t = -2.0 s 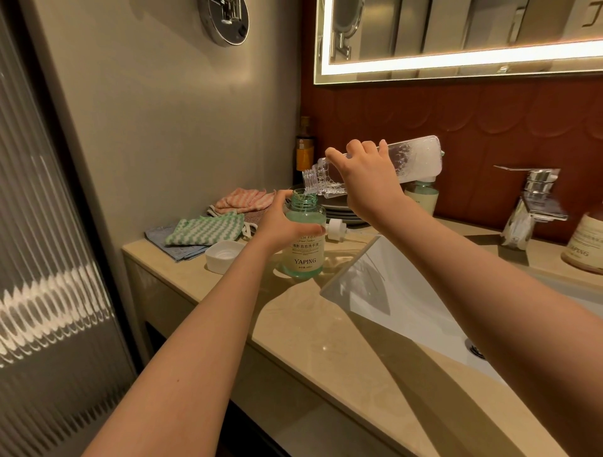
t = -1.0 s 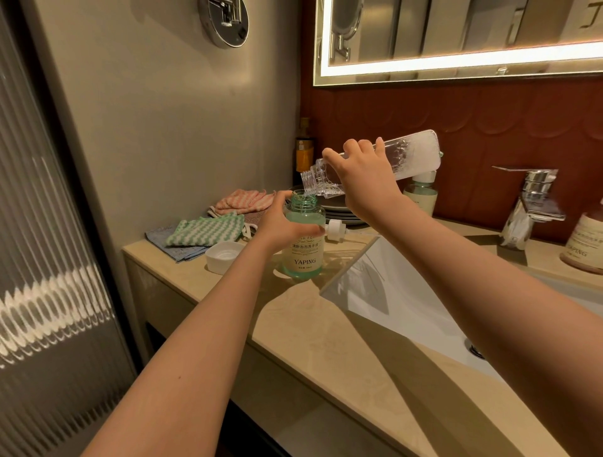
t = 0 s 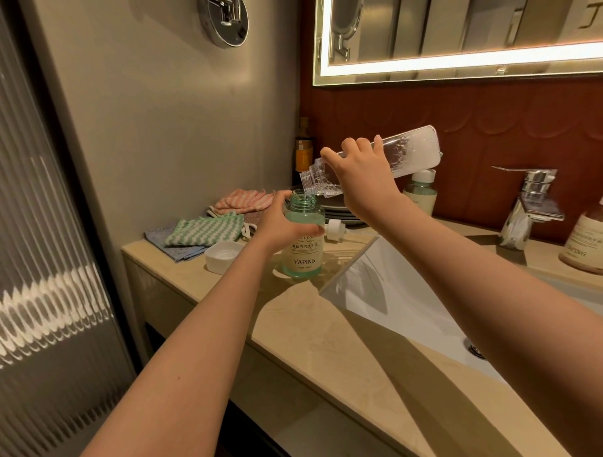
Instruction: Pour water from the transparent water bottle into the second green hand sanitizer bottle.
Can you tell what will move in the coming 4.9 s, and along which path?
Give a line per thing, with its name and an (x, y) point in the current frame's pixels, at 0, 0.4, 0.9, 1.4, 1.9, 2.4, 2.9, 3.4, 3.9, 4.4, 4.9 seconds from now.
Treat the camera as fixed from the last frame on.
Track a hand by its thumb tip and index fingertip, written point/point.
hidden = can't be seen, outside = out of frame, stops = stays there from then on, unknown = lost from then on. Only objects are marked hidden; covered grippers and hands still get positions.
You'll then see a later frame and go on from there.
transparent water bottle: (373, 163) (372, 162) (372, 160) (370, 157) (368, 151) (363, 144) (361, 140) (359, 137) (360, 138) (370, 158) (335, 190)
right hand: (348, 178)/(325, 142) (347, 177)/(325, 141) (346, 175)/(323, 141) (342, 175)/(320, 141) (339, 172)/(317, 140) (331, 170)/(311, 139) (328, 168)/(310, 142) (328, 168)/(307, 141) (327, 171)/(308, 140) (343, 177)/(319, 141) (336, 214)/(333, 169)

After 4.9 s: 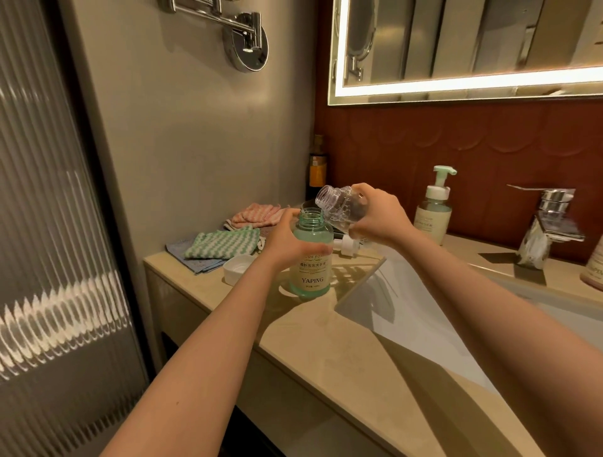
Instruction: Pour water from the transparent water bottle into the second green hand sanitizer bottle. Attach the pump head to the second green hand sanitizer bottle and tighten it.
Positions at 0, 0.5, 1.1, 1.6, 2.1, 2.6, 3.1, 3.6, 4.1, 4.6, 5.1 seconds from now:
transparent water bottle: (352, 209) (322, 217) (313, 209) stops
green hand sanitizer bottle: (312, 256) (301, 259) (310, 259) (313, 258) (334, 260) stops
green and white pump head: (349, 246) (349, 246) (348, 245) (344, 248) (368, 176) (356, 126) (337, 199) (338, 216) stops
left hand: (333, 245)/(309, 214) (321, 250)/(296, 208) (332, 247)/(305, 212) (336, 248)/(309, 214) (357, 248)/(329, 215) (359, 251)/(328, 215) (357, 251)/(325, 216) (354, 252)/(329, 218) stops
right hand: (351, 230)/(348, 187) (310, 212)/(334, 189) (346, 226)/(352, 213) (346, 252)/(346, 237) (353, 167)/(370, 159) (343, 117)/(365, 109) (325, 200)/(344, 172) (327, 221)/(332, 204) (308, 210)/(341, 204) (310, 215)/(342, 211) (331, 227)/(329, 211)

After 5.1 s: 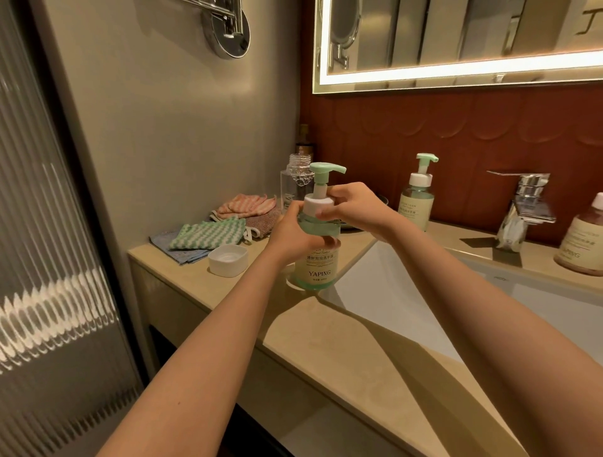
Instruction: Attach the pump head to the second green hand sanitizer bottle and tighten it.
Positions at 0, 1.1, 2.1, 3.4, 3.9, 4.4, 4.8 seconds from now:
right hand: (314, 214)/(312, 199) (299, 202)/(313, 196) (313, 211)/(308, 189) (324, 218)/(306, 188) (298, 201)/(306, 188) (285, 202)/(319, 185) (294, 200)/(315, 193)

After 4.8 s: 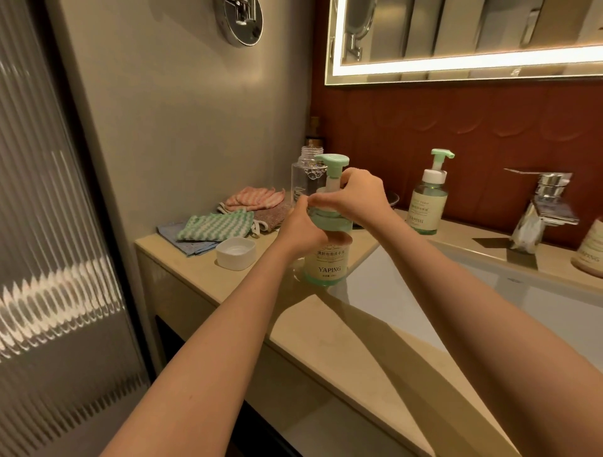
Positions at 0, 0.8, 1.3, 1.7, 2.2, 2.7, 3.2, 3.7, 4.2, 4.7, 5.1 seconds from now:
right hand: (306, 194)/(327, 187) (317, 205)/(321, 183) (315, 204)/(324, 181) (323, 188)/(327, 192) (316, 187)/(330, 196) (307, 189)/(338, 195) (315, 198)/(327, 188) (322, 202)/(322, 184) (333, 191)/(330, 194) (355, 178)/(348, 174) (316, 192)/(327, 184)

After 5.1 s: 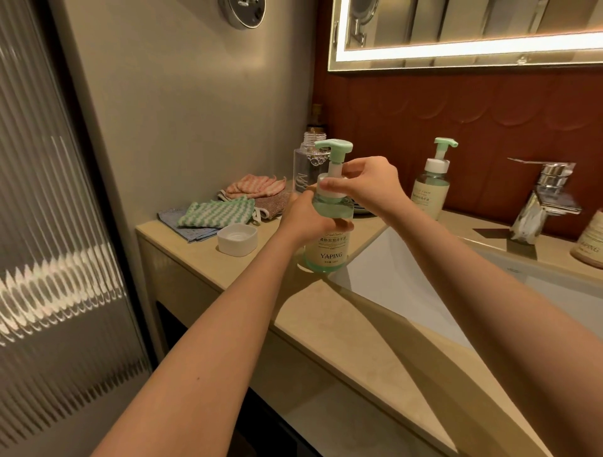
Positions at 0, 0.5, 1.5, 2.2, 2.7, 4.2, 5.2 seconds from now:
left hand: (352, 222)/(328, 192) (357, 225)/(329, 190) (329, 190)/(323, 169) (332, 189)/(316, 167) (348, 199)/(313, 157) (350, 197)/(329, 177) (344, 207)/(323, 189)
right hand: (318, 177)/(330, 170) (325, 183)/(325, 177) (309, 183)/(339, 185) (312, 182)/(337, 187) (312, 182)/(332, 186) (318, 186)/(336, 178) (309, 183)/(347, 184)

